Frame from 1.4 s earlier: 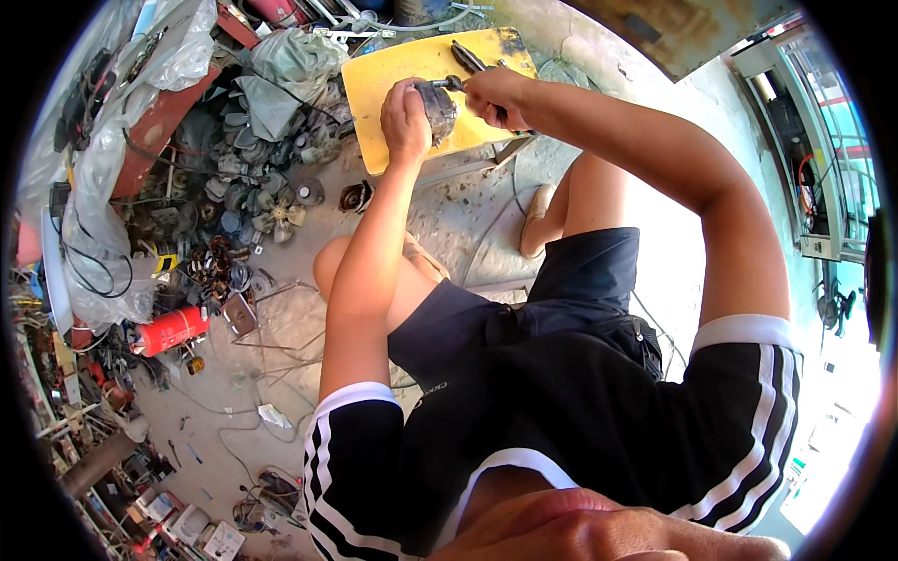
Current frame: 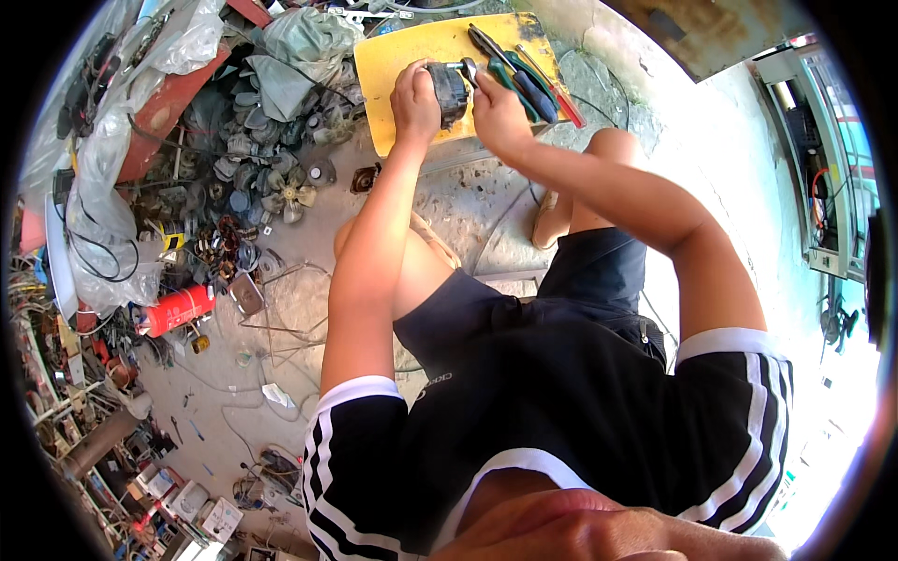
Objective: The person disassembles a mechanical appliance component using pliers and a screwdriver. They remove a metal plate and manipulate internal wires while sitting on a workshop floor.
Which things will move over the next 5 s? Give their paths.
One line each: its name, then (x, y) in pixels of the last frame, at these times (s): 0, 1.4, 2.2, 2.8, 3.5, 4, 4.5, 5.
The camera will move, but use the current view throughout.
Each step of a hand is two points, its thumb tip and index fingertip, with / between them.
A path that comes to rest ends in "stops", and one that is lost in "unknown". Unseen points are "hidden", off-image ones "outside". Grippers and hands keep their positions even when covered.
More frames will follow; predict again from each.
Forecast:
ratchet wrench with green and black handle: (476, 87) (510, 86) (496, 82) (509, 95) (515, 69) (489, 87) (494, 93) (502, 67)
left hand: (420, 72)/(433, 66) (431, 73)/(445, 69) (433, 68)/(444, 70) (434, 70)/(445, 71) (436, 69)/(447, 69) (435, 70)/(438, 72) (440, 69)/(443, 70) (446, 68)/(444, 63)
right hand: (476, 91)/(473, 76) (498, 74)/(490, 80) (491, 90)/(482, 83) (509, 105)/(507, 85) (495, 61)/(499, 76) (490, 106)/(492, 85) (495, 105)/(495, 81) (511, 78)/(511, 59)

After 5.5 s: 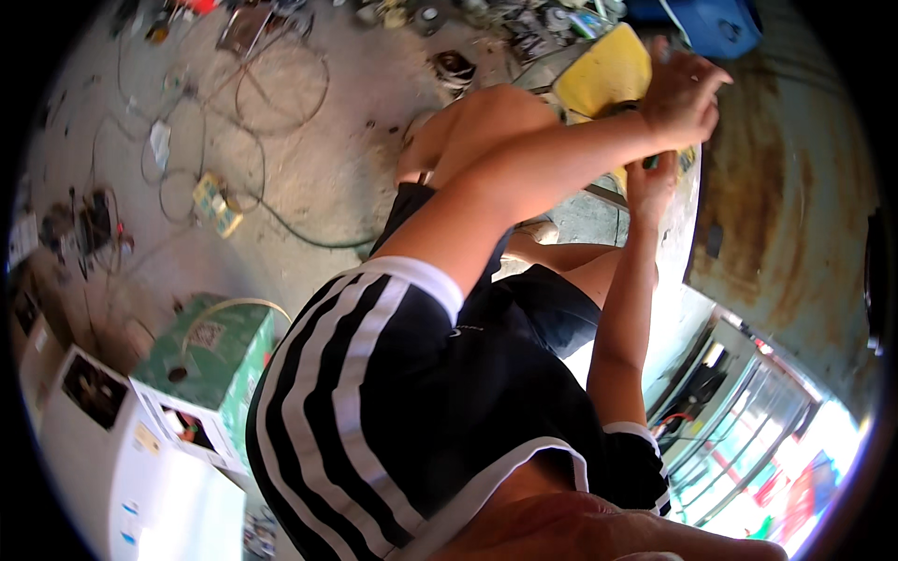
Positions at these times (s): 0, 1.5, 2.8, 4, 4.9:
left hand: (706, 101)/(722, 85) (420, 117)/(408, 86) (414, 94)/(395, 61) (386, 113)/(364, 84) (341, 114)/(312, 86)
right hand: (632, 142)/(655, 131) (629, 135)/(661, 123) (641, 306)/(655, 294) (617, 339)/(621, 330) (621, 267)/(623, 269)

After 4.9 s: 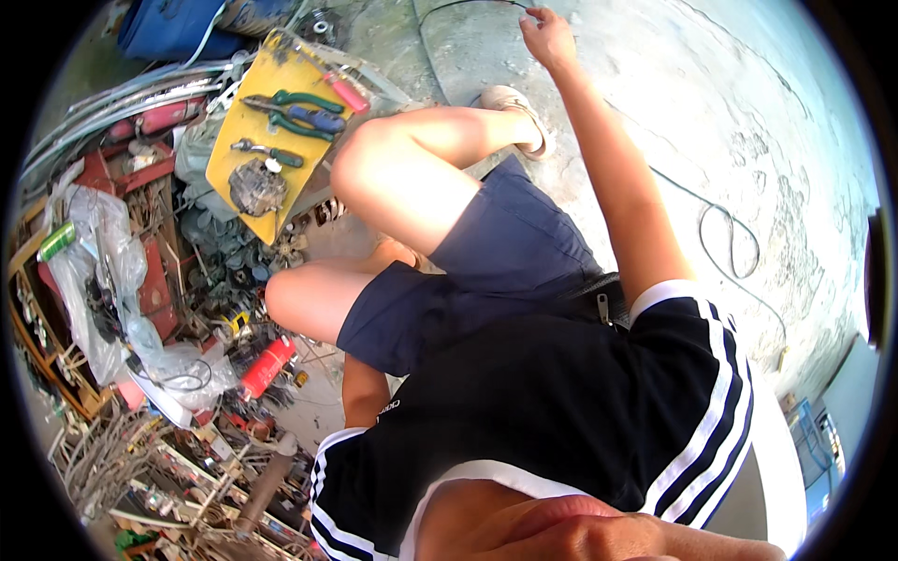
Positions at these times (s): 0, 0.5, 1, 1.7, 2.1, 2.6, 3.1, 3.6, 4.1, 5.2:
small gray electric motor: (257, 187) (257, 187) (257, 187) (257, 187) (254, 183) (213, 205) (190, 212) (192, 198) (195, 195) (247, 164)
ratchet wrench with green and black handle: (269, 151) (269, 151) (269, 151) (269, 151) (269, 151) (269, 151) (260, 147) (278, 75) (270, 87) (270, 87)
left hand: (357, 300)/(337, 314) (370, 293)/(359, 314) (255, 280)/(257, 298) (291, 202)/(238, 163) (289, 198)/(240, 162) (215, 204)/(214, 187) (177, 231)/(202, 199) (177, 220)/(211, 180) (198, 200)/(194, 178) (283, 159)/(233, 149)
right hand: (519, 22)/(530, 12) (535, 68)/(549, 44) (179, 102)/(182, 77) (232, 121)/(209, 101) (245, 126)/(233, 109) (269, 135)/(275, 115) (283, 146)/(293, 124) (303, 73)/(302, 54) (230, 93)/(232, 86) (247, 123)/(248, 118)

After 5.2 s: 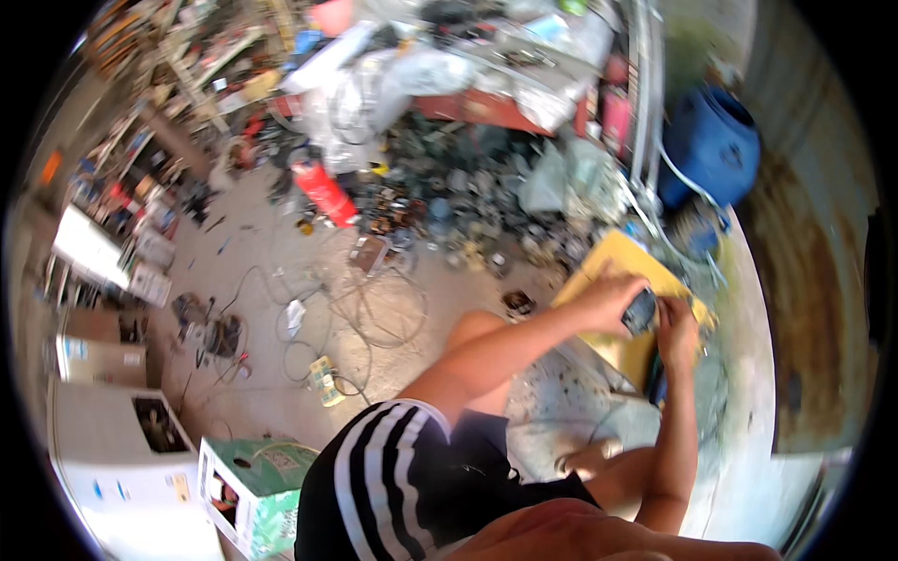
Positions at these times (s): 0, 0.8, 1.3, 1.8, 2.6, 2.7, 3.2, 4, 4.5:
small gray electric motor: (638, 310) (637, 301) (637, 304) (632, 298) (636, 301) (635, 301) (636, 298) (634, 287) (635, 288)
red-handled screwdriver: (687, 390) (687, 390) (687, 390) (687, 390) (687, 390) (687, 390) (718, 357) (690, 330) (690, 329)
left hand: (626, 334)/(647, 288) (622, 327)/(645, 280) (619, 329)/(645, 284) (620, 324)/(642, 275) (622, 323)/(646, 276) (622, 321)/(644, 275) (630, 330)/(643, 271) (632, 312)/(636, 262) (632, 313)/(637, 264)
right hand: (663, 303)/(663, 299) (661, 292)/(660, 289) (664, 297)/(664, 295) (716, 296)/(719, 296) (697, 363)/(698, 375) (679, 383)/(681, 394) (707, 361)/(704, 351) (684, 340)/(680, 331) (686, 340)/(682, 331)

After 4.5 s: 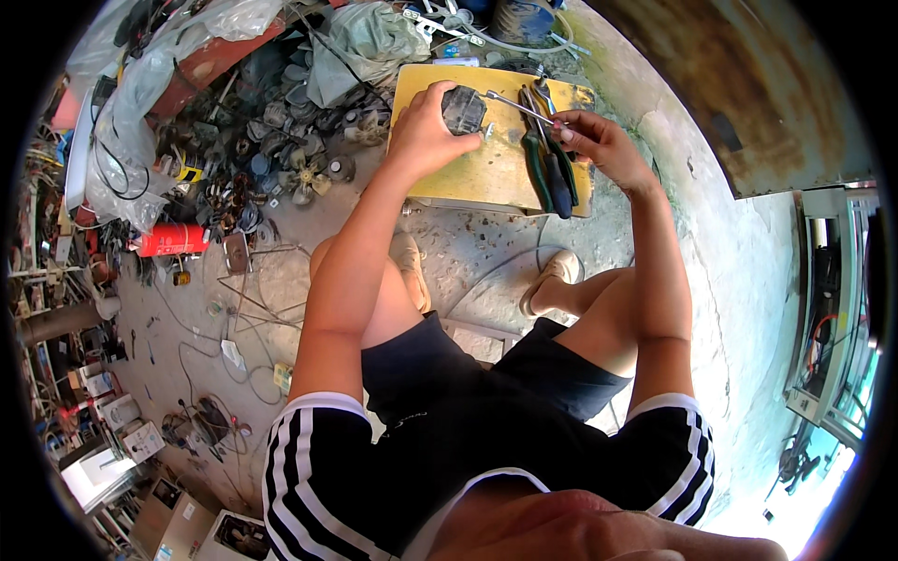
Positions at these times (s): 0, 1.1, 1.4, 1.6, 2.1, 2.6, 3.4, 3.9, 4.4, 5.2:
small gray electric motor: (462, 111) (464, 111) (464, 107) (466, 106) (457, 105) hidden hidden hidden (432, 120) (430, 110)
red-handled screwdriver: (547, 122) (533, 131) (529, 121) (534, 124) (527, 121) hidden hidden hidden hidden hidden
left hand: (475, 139)/(448, 85) (469, 141)/(452, 83) (472, 139)/(454, 84) (477, 138)/(453, 84) (468, 125)/(449, 82) (468, 119)/(458, 82) (467, 115)/(458, 80) (454, 106)/(448, 77) (439, 102)/(429, 71) (444, 103)/(421, 75)
right hand: (560, 132)/(551, 123) (554, 127)/(534, 144) (548, 134)/(541, 130) (546, 135)/(551, 117) (561, 121)/(540, 131) (571, 106)/(546, 126) (541, 114)/(537, 119) (524, 100)/(542, 100) (520, 93)/(536, 94) (512, 90)/(526, 90)

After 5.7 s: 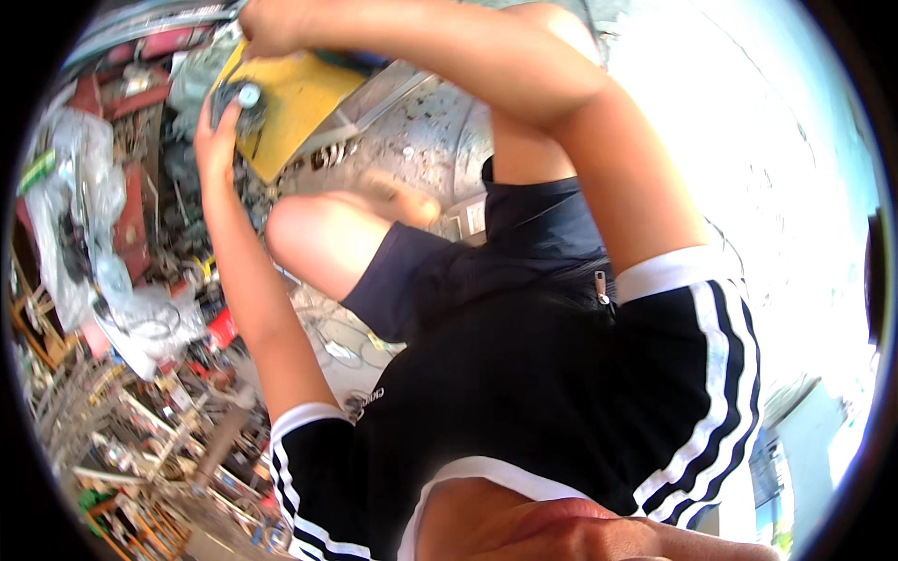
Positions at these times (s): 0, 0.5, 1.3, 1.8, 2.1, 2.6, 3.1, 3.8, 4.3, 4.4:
small gray electric motor: (240, 108) (216, 124) (220, 119) (222, 117) (225, 116) (239, 111) (253, 95) (255, 78) stops
red-handled screwdriver: (236, 63) hidden hidden hidden hidden (224, 65) (256, 36) (248, 22) stops
left hand: (236, 98)/(217, 91) (213, 114)/(198, 107) (207, 110)/(195, 105) (212, 108)/(206, 102) (214, 107)/(210, 102) (228, 102)/(219, 96) (250, 88)/(236, 82) (252, 80)/(232, 81) stops
right hand: (246, 59)/(260, 37) (215, 74)/(209, 61) (187, 73)/(185, 57) (198, 62)/(194, 48) (207, 61)/(203, 47) (233, 51)/(238, 28) (249, 39)/(272, 16) (235, 8)/outside outside outside

